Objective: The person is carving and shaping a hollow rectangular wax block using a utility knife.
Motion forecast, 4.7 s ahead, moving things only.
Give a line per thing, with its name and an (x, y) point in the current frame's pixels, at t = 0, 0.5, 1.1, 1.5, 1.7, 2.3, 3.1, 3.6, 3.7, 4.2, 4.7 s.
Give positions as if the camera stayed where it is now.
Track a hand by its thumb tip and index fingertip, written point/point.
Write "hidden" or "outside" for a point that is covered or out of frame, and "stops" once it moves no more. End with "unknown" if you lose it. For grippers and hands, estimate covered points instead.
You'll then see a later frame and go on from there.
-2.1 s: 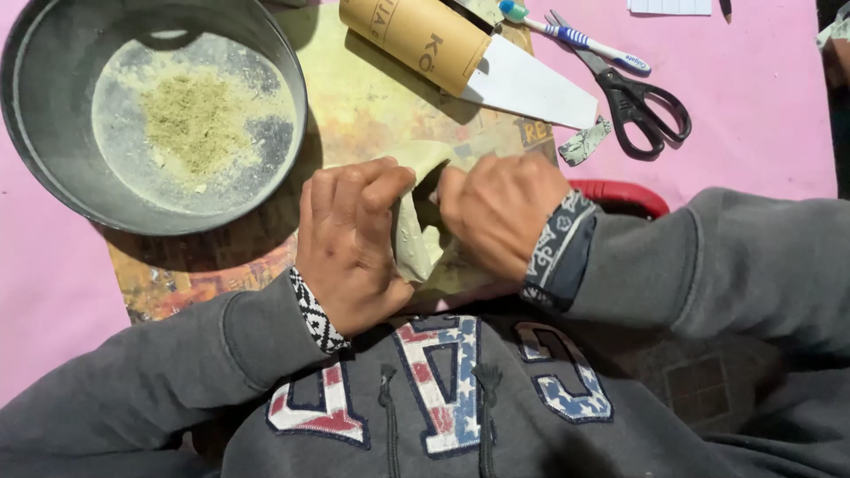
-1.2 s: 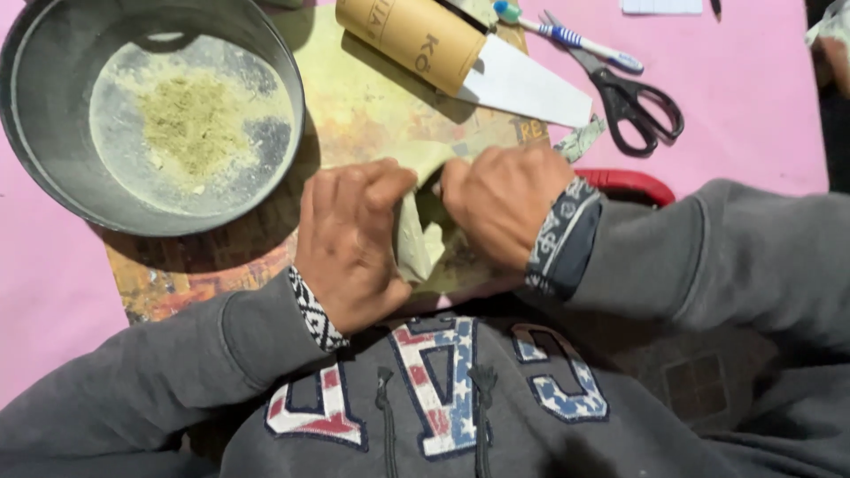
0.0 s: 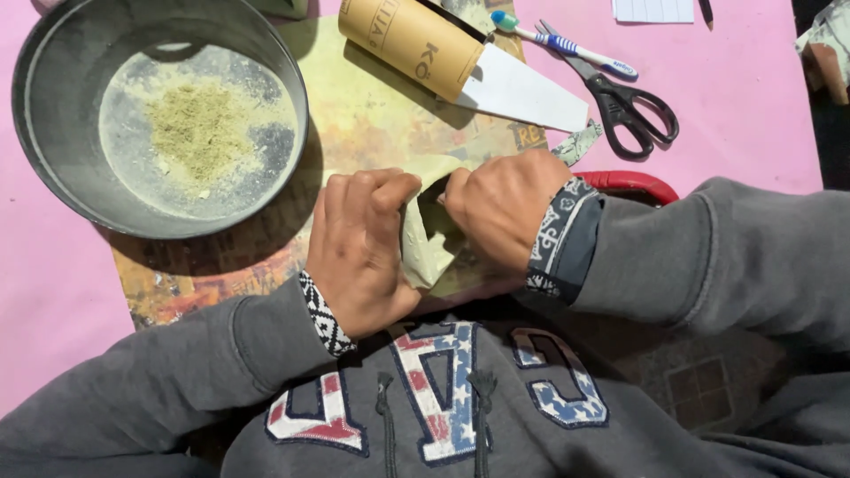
red-handled utility knife: (596, 182) (604, 177) (593, 191) (613, 180) (596, 191) (602, 182) (602, 195) (602, 202) (600, 190) (607, 197) (607, 201)
left hand: (419, 258)/(414, 171) (422, 265)/(419, 180) (426, 256)/(414, 177) (427, 268)/(421, 182) (429, 259)/(415, 181) (436, 265)/(418, 182) (440, 262)/(417, 181) (433, 265)/(419, 182) (433, 263)/(417, 183) (443, 271)/(422, 186) (431, 265)/(420, 185)
right hand: (474, 196)/(494, 198) (479, 208)/(495, 200) (471, 198)/(490, 196) (479, 239)/(502, 210) (465, 203)/(486, 194) (475, 227)/(496, 214) (475, 210)/(492, 204) (470, 218)/(492, 218) (469, 202)/(492, 197) (467, 216)/(499, 211) (474, 211)/(497, 207)

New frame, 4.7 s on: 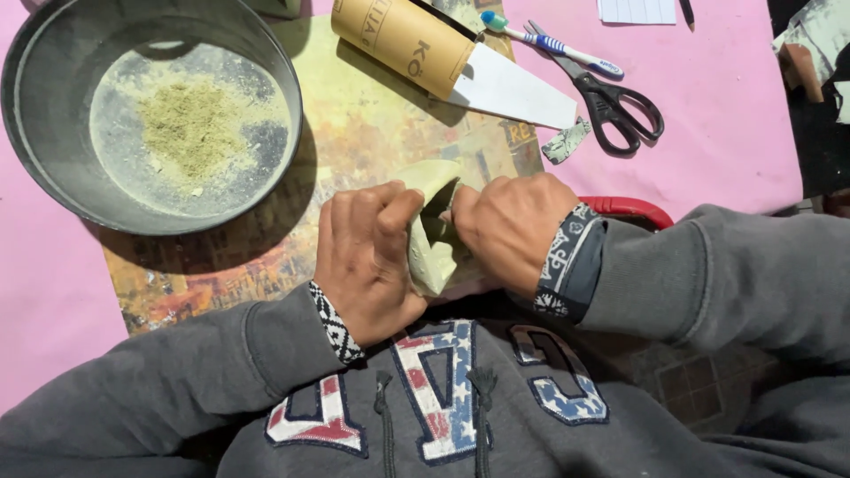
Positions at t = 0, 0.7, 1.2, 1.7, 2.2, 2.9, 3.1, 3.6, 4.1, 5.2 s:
pale green hollow wax block: (429, 230) (433, 230) (436, 232) (430, 233) (183, 73) (188, 80) (186, 130) (379, 230) (391, 228) (407, 221)
red-handled utility knife: (598, 206) (614, 199) (632, 180) (676, 183) (496, 213) (485, 208) (503, 198) (535, 180) (538, 177) (670, 162)
left hand: (428, 269)/(417, 190) (432, 267)/(418, 192) (443, 272)/(423, 191) (417, 279)/(414, 188) (221, 135)/(260, 105) (207, 124)/(193, 69) (262, 189)/(105, 68) (391, 288)/(328, 179) (398, 283)/(357, 176) (416, 275)/(358, 174)
right hand: (469, 216)/(492, 212) (484, 219)/(503, 209) (492, 210)/(517, 191) (484, 206)/(520, 200) (509, 213)/(532, 235) (498, 208)/(521, 228) (515, 197)/(529, 225) (544, 180)/(552, 220) (549, 175)/(557, 217) (709, 124)/(593, 116)

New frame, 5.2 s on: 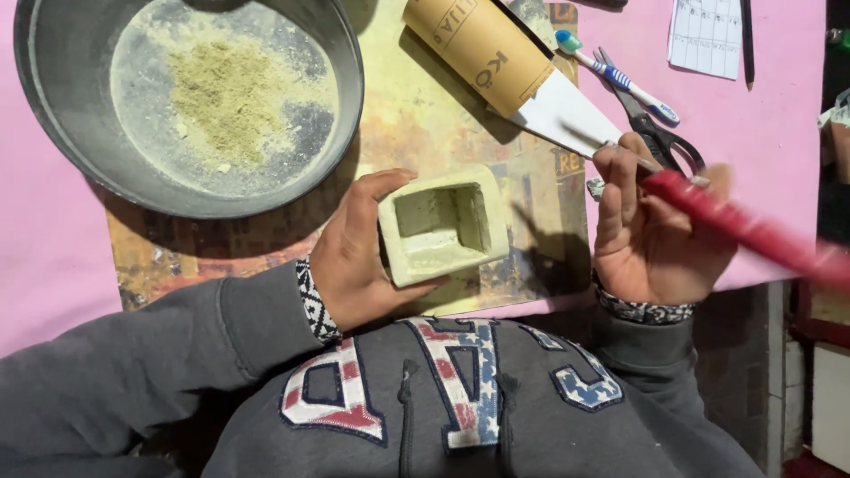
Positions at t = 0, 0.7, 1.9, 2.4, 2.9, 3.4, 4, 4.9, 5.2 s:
pale green hollow wax block: (442, 226) (437, 209) (452, 198) stops
red-handled utility knife: (697, 202) (620, 278) (463, 200) (459, 194) (449, 220) (464, 186) (467, 196) (463, 187) hidden
left hand: (441, 281)/(403, 174) (428, 265)/(436, 149) (424, 236)/(492, 143) (425, 233)/(484, 141) (426, 229)/(486, 141) (425, 231)/(487, 144) stops
right hand: (737, 171)/(631, 148) (641, 221)/(607, 213) (473, 213)/(484, 208) (470, 208)/(482, 200) (459, 238)/(475, 241) (467, 197)/(482, 190) (471, 206)/(485, 200) (465, 208)/(480, 208) (461, 199)/(477, 195)

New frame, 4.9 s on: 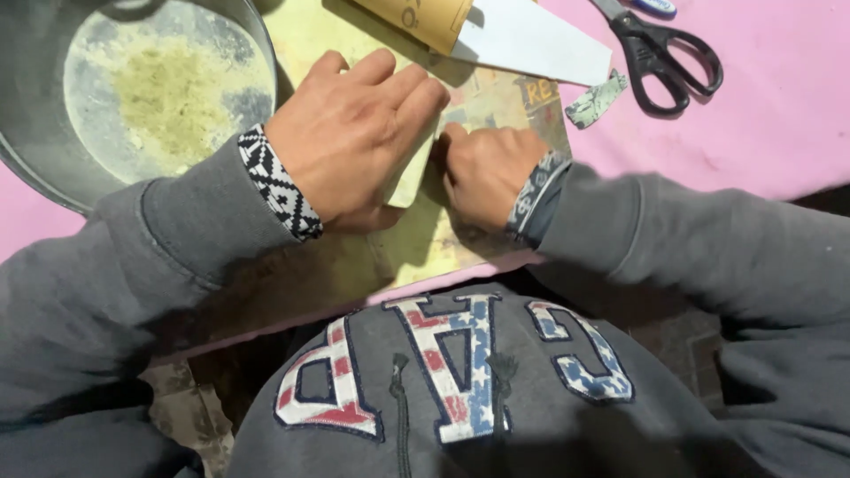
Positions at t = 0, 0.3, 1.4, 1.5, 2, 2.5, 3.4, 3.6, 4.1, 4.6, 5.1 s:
pale green hollow wax block: (412, 165) (411, 166) (413, 171) (413, 170) (416, 174) (414, 173) (416, 167) (416, 169) (415, 165) (304, 127) (133, 54)
red-handled utility knife: (438, 150) hidden hidden hidden hidden hidden hidden hidden hidden (491, 138) (479, 129)
left hand: (392, 212)/(437, 100) (394, 210)/(435, 102) (394, 208)/(438, 109) (393, 211)/(438, 109) (395, 212)/(437, 107) (393, 205)/(438, 106) (394, 207)/(437, 104) (395, 208)/(436, 102) (391, 207)/(436, 96) (335, 199)/(249, 20) (170, 124)/(207, 112)
right hand: (442, 173)/(461, 170) (436, 164)/(456, 156) (444, 193)/(452, 184) (442, 191)/(453, 182) (441, 212)/(460, 213) (438, 214)/(462, 218) (433, 166)/(455, 158) (441, 194)/(453, 184) (438, 204)/(460, 203) (514, 134)/(529, 191) (491, 125)/(506, 169)

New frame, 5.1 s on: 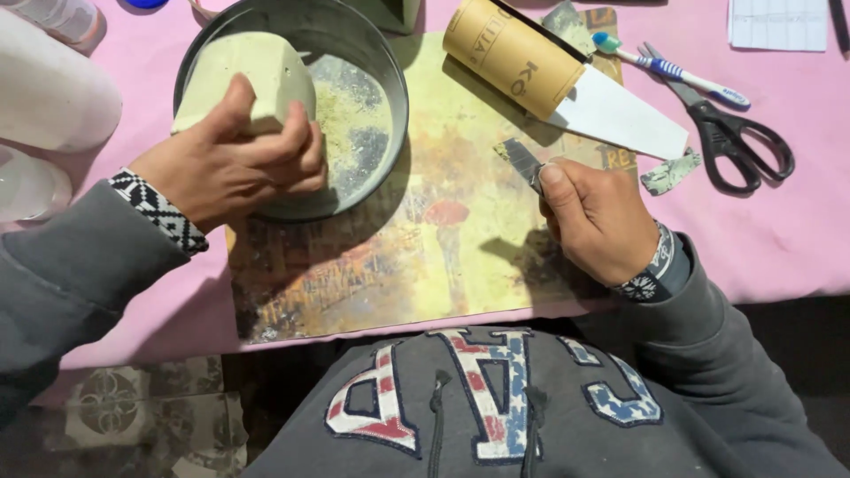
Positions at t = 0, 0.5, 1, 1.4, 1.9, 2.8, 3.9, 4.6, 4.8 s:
pale green hollow wax block: (248, 86) (272, 102) (384, 199) (267, 65) (280, 95) (243, 57) (306, 185) (318, 212) (377, 216)
red-handled utility knife: (534, 173) (546, 179) (561, 177) (560, 180) (414, 137) hidden (560, 199) (563, 205) (558, 207)
left hand: (265, 145)/(297, 138) (286, 157)/(246, 48) (412, 255)/(323, 153) (287, 139)/(297, 129) (256, 132)/(255, 50) (226, 72)/(239, 23) (344, 255)/(230, 144) (352, 288)/(245, 166) (350, 283)/(324, 157)
right hand: (547, 170)/(555, 211) (561, 174)/(564, 222) (577, 177)/(578, 230) (575, 179)/(577, 233) (426, 153)/(441, 137) (379, 107)/(372, 94) (553, 217)/(558, 217) (559, 219)/(566, 224) (559, 222)/(560, 222)

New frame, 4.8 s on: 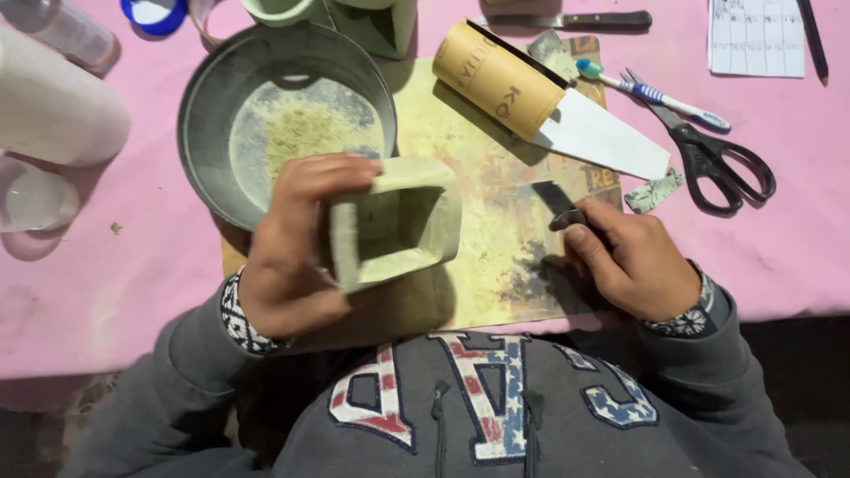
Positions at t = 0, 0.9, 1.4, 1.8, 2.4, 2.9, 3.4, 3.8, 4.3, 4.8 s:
pale green hollow wax block: (396, 223) (456, 227) stops
red-handled utility knife: (570, 216) (481, 220) (480, 219) (478, 225) (477, 227) (471, 236) (475, 227) hidden hidden hidden
left hand: (369, 288)/(348, 166) (433, 249)/(483, 176) (429, 242)/(479, 171) (430, 251)/(477, 169) (428, 250)/(476, 172) (431, 250)/(477, 172) (432, 258)/(477, 176) stops
right hand: (571, 231)/(571, 231) (484, 228)/(502, 224) (486, 225)/(506, 230) (481, 230)/(503, 237) (480, 231)/(505, 235) (477, 241)/(498, 242) (480, 233)/(500, 233) (480, 226)/(496, 226) (477, 223)/(494, 223) (469, 222)/(491, 216)

